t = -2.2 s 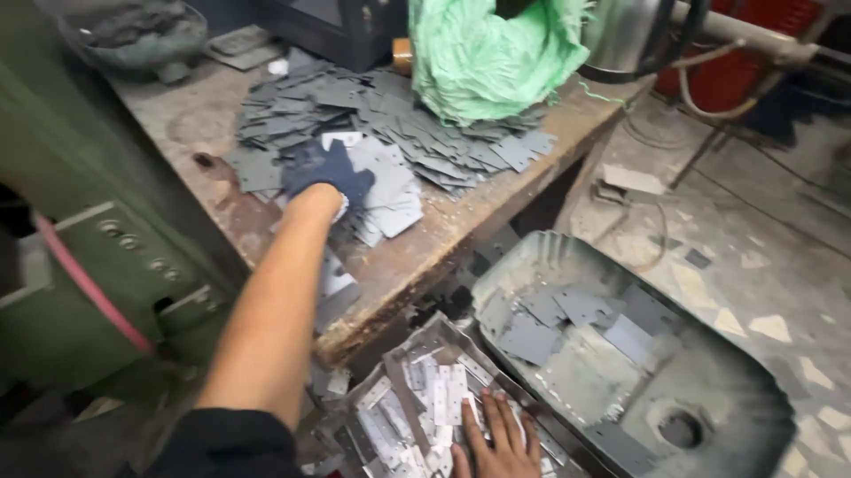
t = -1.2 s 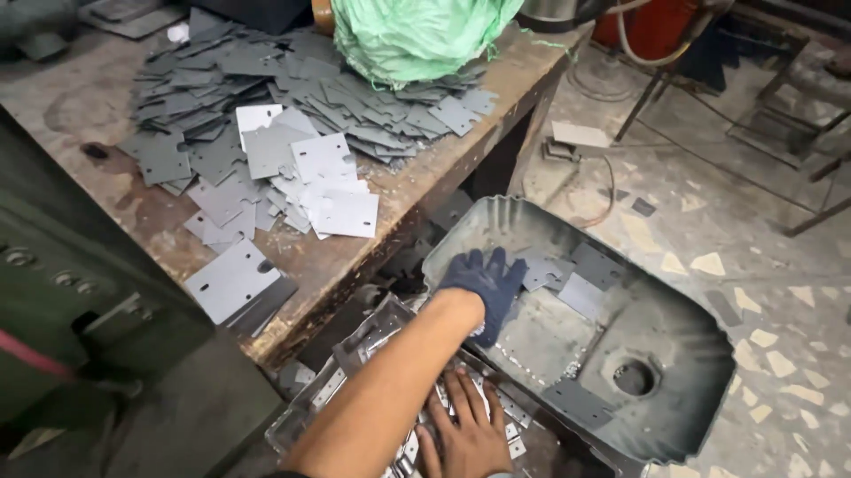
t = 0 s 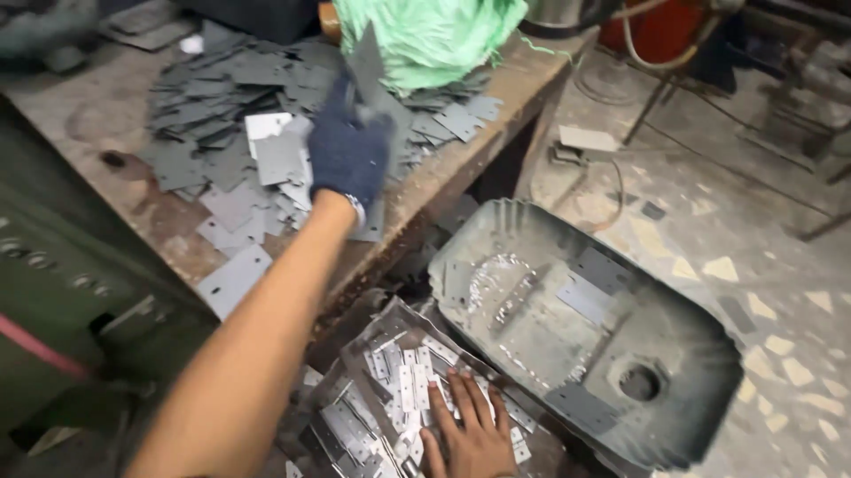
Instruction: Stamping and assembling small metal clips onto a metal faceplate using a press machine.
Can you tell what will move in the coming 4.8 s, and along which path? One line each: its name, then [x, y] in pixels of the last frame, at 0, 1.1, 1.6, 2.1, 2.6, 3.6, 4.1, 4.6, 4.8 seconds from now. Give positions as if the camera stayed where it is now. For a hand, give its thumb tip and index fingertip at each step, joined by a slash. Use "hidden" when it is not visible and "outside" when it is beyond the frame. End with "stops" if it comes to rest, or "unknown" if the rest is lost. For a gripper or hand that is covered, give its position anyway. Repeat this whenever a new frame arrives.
handful of grey metal plates: [372, 100] [285, 133] stops
handful of grey metal plates: [593, 287] [593, 287] [593, 287] [606, 289] [620, 349] [604, 409] [539, 292] [486, 266] [491, 265]
left hand: [390, 125]/[367, 73] [511, 299]/[508, 277] [507, 280]/[503, 263] [638, 310]/[600, 257] [625, 368]/[623, 326] [626, 429]/[627, 417] [546, 284]/[535, 266] [508, 277]/[506, 258] [508, 285]/[505, 271]
right hand: [425, 434]/[435, 384] [429, 431]/[440, 379] [425, 444]/[440, 395] outside/[427, 473] [435, 468]/[440, 415] [437, 438]/[449, 391] [446, 438]/[458, 389] [440, 439]/[452, 395] [434, 441]/[446, 397]

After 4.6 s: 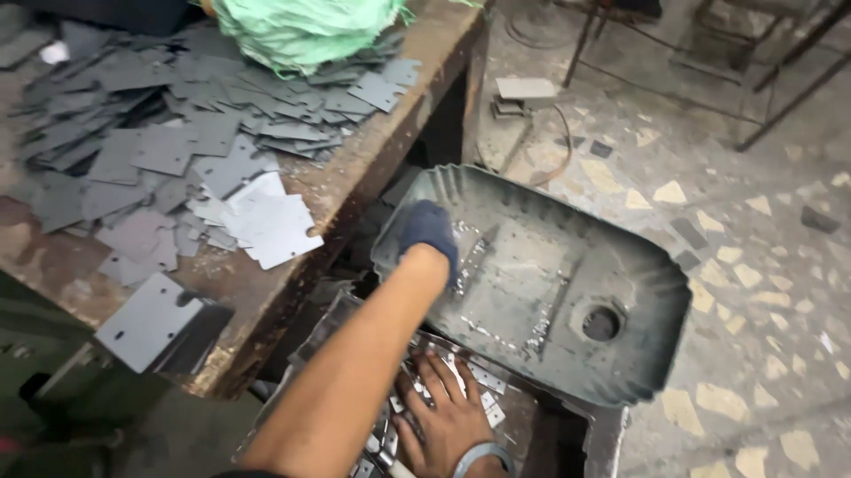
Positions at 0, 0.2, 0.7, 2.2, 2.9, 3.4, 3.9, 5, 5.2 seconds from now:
small bunch of notched grey plates: [375, 360] [375, 360] [375, 360] [375, 360] [353, 387] [324, 329] [276, 198] [299, 188] [293, 207]
handful of grey metal plates: [428, 239] [429, 238] [174, 110] hidden hidden hidden hidden hidden hidden
left hand: [449, 246]/[444, 227] [445, 256]/[442, 242] [204, 116]/[120, 74] [219, 180]/[192, 114] outside unknown
right hand: [400, 426]/[406, 380] [398, 429]/[402, 383] [411, 407]/[409, 379] [395, 419]/[397, 376] [368, 418]/[346, 363] [318, 345]/[320, 325] [262, 194]/[253, 176] [315, 164]/[283, 160] [302, 173]/[291, 158]

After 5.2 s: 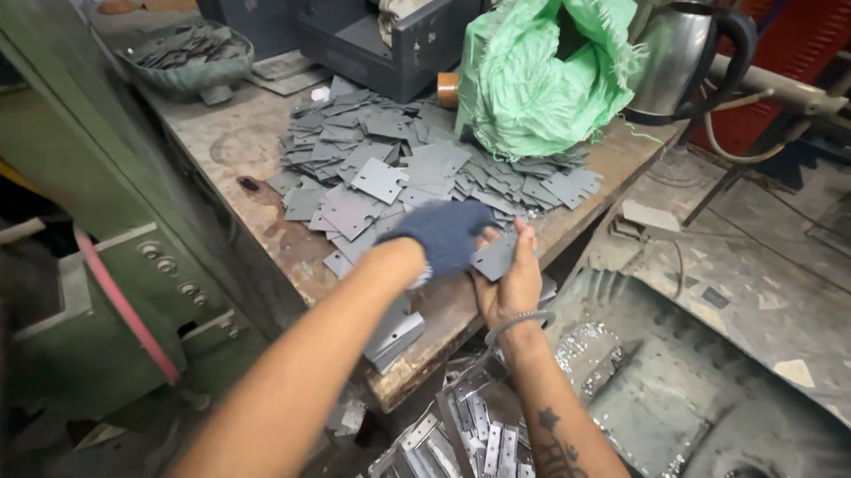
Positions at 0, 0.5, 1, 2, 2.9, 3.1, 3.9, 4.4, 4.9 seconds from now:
left hand: [483, 254]/[487, 238] [435, 244]/[442, 235] [431, 205]/[450, 195] [455, 272]/[407, 227] [392, 250]/[403, 243] [407, 252]/[416, 244] [442, 230]/[428, 204] [431, 227]/[426, 210] [414, 193]/[416, 185]
right hand: [533, 233]/[513, 218] [540, 235]/[519, 219] [542, 231]/[515, 216] [510, 225]/[502, 211] [520, 227]/[496, 222] [527, 227]/[501, 224] [505, 229]/[511, 209] [502, 229]/[506, 210] [500, 230]/[503, 211]

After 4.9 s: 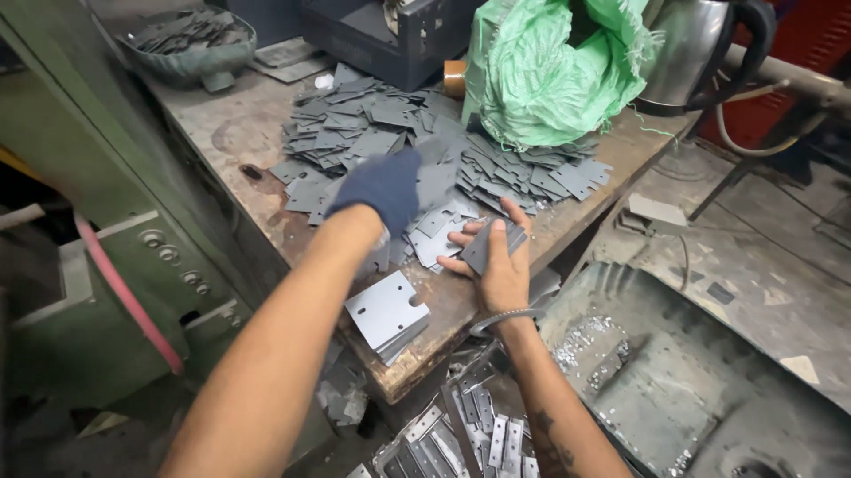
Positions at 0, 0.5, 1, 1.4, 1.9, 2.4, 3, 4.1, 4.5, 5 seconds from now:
small bunch of notched grey plates: [492, 244] [490, 242] [503, 237] [500, 236] [500, 238] [492, 245] [493, 246] [495, 243] [504, 252] [474, 301]
left hand: [412, 185]/[414, 176] [438, 216]/[430, 204] [433, 217]/[425, 195] [432, 226]/[419, 202] [441, 203]/[429, 192] [482, 211]/[483, 207] [403, 216]/[405, 207] [464, 222]/[467, 210] [462, 275]/[451, 222] [380, 353]/[362, 299]
right hand: [501, 223]/[504, 203] [471, 230]/[492, 203] [502, 226]/[522, 200] [501, 224]/[514, 201] [498, 225]/[511, 201] [486, 228]/[491, 205] [483, 226]/[486, 206] [512, 219]/[500, 209] [511, 223]/[506, 204] [443, 293]/[473, 279]

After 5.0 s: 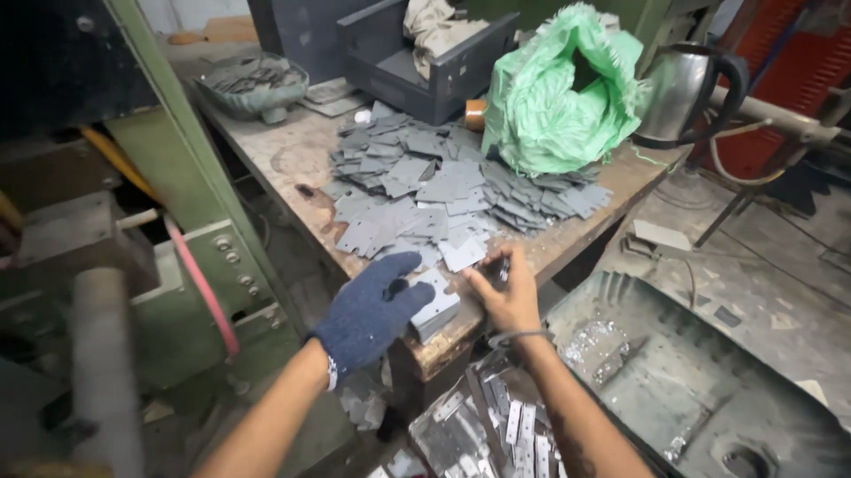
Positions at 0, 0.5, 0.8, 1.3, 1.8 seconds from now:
small bunch of notched grey plates: [495, 272] [439, 257] [419, 285] [424, 297] [424, 290]
left hand: [429, 291]/[411, 259] [414, 269]/[426, 278] [399, 288]/[401, 301] [426, 324]/[409, 268] [398, 257]/[434, 267]
right hand: [469, 266]/[494, 255] [448, 232]/[441, 208] [439, 277]/[446, 268] [442, 324]/[404, 259] [431, 251]/[438, 263]

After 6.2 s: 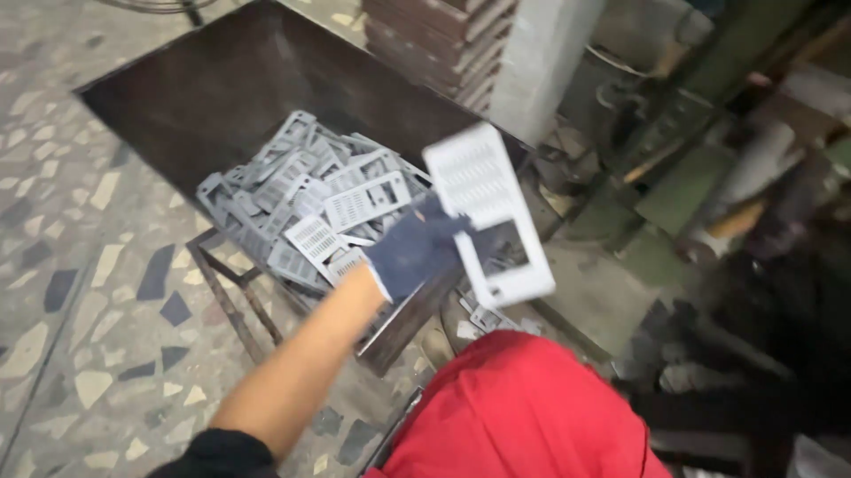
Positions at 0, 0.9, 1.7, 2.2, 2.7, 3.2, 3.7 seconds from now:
vented metal faceplate: [488, 215] [596, 391] [587, 388] stops
left hand: [467, 224]/[479, 190] [579, 401]/[592, 381] [572, 398]/[584, 377] stops

